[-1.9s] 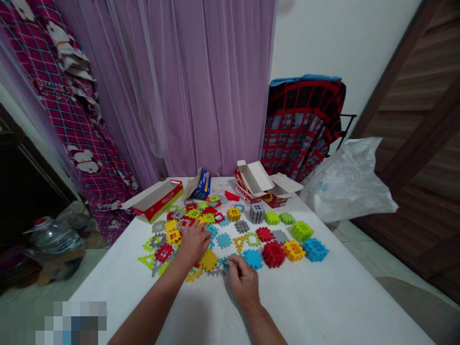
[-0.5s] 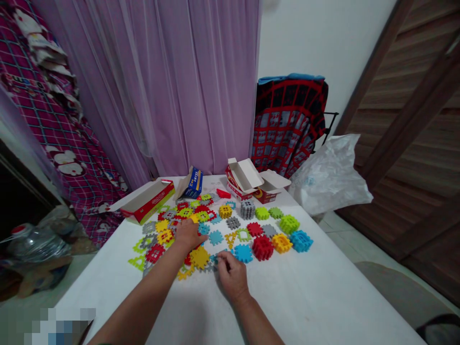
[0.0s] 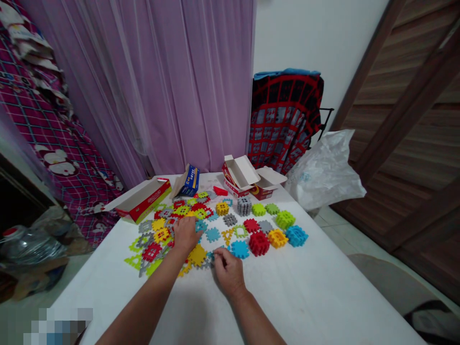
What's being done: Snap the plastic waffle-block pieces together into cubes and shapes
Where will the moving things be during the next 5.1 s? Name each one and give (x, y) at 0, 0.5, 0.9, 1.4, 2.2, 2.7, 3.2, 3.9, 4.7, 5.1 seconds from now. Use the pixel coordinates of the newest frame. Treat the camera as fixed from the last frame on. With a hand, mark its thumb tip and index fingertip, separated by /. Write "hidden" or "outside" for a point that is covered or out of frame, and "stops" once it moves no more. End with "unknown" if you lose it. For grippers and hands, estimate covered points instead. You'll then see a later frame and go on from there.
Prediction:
left hand: (200, 230)/(197, 222) (182, 215)/(182, 218) (192, 222)/(191, 221) (210, 220)/(210, 220) (210, 244)/(210, 233) (173, 233)/(176, 232) (171, 229)/(172, 226) (203, 252)/(208, 250) (206, 248)/(204, 252) (205, 251)/(204, 255)
right hand: (218, 255)/(212, 256) (218, 257)/(212, 257) (218, 256)/(212, 256) (219, 256)/(212, 255) (219, 255)/(213, 255) (222, 253)/(217, 252) (220, 255)/(216, 254) (219, 250)/(217, 243) (218, 247)/(217, 241) (214, 261)/(211, 238)

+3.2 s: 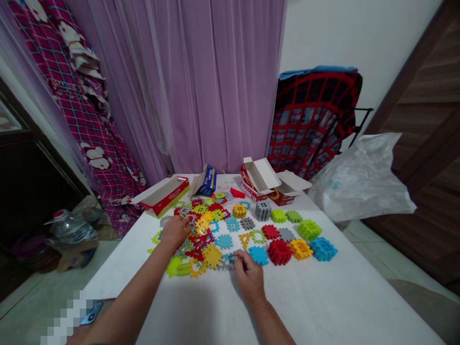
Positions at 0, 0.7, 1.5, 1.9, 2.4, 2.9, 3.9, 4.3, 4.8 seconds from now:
grey square waffle piece: hidden (226, 256) (228, 258) (229, 254) (234, 254) (262, 201) stops
left hand: (189, 226)/(189, 224) (220, 253)/(225, 252) (224, 249)/(221, 253) (224, 252)/(221, 256) (225, 254)/(226, 256) (211, 265)/(214, 254) stops
right hand: (237, 258)/(233, 257) (237, 253)/(234, 246) (236, 250)/(235, 243) (232, 263)/(230, 240) (239, 264)/(233, 245) (275, 208)/(267, 196) (270, 213)/(258, 200) stops

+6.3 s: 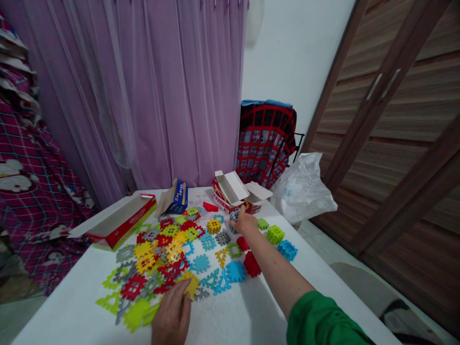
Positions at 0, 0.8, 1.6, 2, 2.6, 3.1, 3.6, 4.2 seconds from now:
grey square waffle piece: (152, 235) (152, 235) (152, 235) (152, 235) (152, 232) (164, 243) (197, 268) (200, 276)
left hand: (186, 297)/(189, 281) (186, 297)/(189, 281) (184, 295)/(189, 280) (170, 282)/(175, 269) (152, 244)/(152, 237) (159, 241)/(163, 248) (192, 271)/(189, 277) (197, 278)/(195, 271)
right hand: (231, 221)/(242, 206) (233, 223)/(241, 208) (218, 227)/(217, 216) (213, 274)/(204, 268) (219, 275)/(210, 270) (218, 273)/(209, 269) (206, 272)/(205, 261) (207, 271)/(201, 264)

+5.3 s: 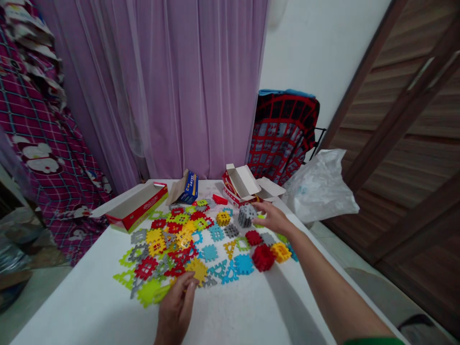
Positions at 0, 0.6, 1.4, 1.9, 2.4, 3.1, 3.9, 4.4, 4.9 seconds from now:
grey square waffle piece: (139, 237) (139, 237) (139, 237) (139, 237) (139, 237) (140, 239) (146, 233) (203, 254) (210, 256)
left hand: (193, 283)/(193, 276) (184, 282)/(185, 274) (185, 282)/(185, 274) (185, 276)/(185, 267) (161, 259)/(166, 254) (140, 247)/(142, 242) (147, 234)/(147, 237) (199, 253)/(194, 255) (207, 260)/(203, 264)
right hand: (253, 221)/(249, 206) (253, 214)/(243, 204) (253, 216)/(242, 205) (251, 204)/(244, 200) (215, 251)/(210, 249) (226, 245)/(222, 242) (221, 247)/(217, 244) (211, 251)/(208, 247) (218, 254)/(213, 245)

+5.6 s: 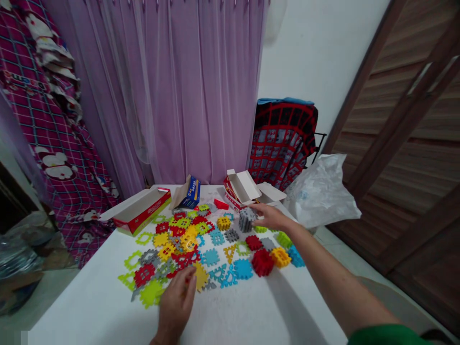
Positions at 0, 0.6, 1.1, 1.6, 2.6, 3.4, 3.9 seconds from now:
grey square waffle piece: hidden hidden hidden hidden hidden (153, 259) (174, 260)
left hand: (198, 274)/(197, 268) (186, 281)/(187, 269) (185, 283)/(187, 270) (185, 282)/(187, 269) (186, 276)/(190, 267) (151, 263)/(153, 256) (167, 254)/(170, 260)
right hand: (251, 227)/(244, 210) (252, 219)/(243, 207) (252, 220)/(242, 208) (255, 215)/(246, 203) (224, 265)/(220, 260) (222, 274)/(216, 269) (220, 273)/(214, 268)

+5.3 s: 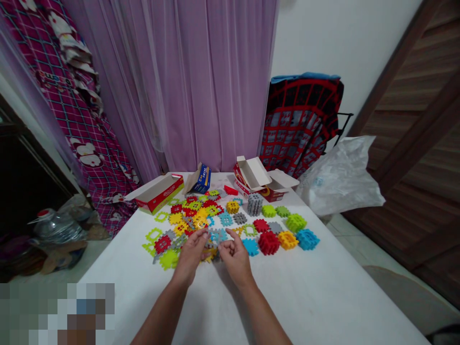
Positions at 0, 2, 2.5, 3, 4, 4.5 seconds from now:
grey square waffle piece: (213, 239) (255, 193) stops
right hand: (218, 246)/(223, 231) (261, 203)/(252, 192) (261, 203)/(252, 193) (262, 202)/(251, 189) (229, 242)/(225, 238) (233, 244)/(229, 239)

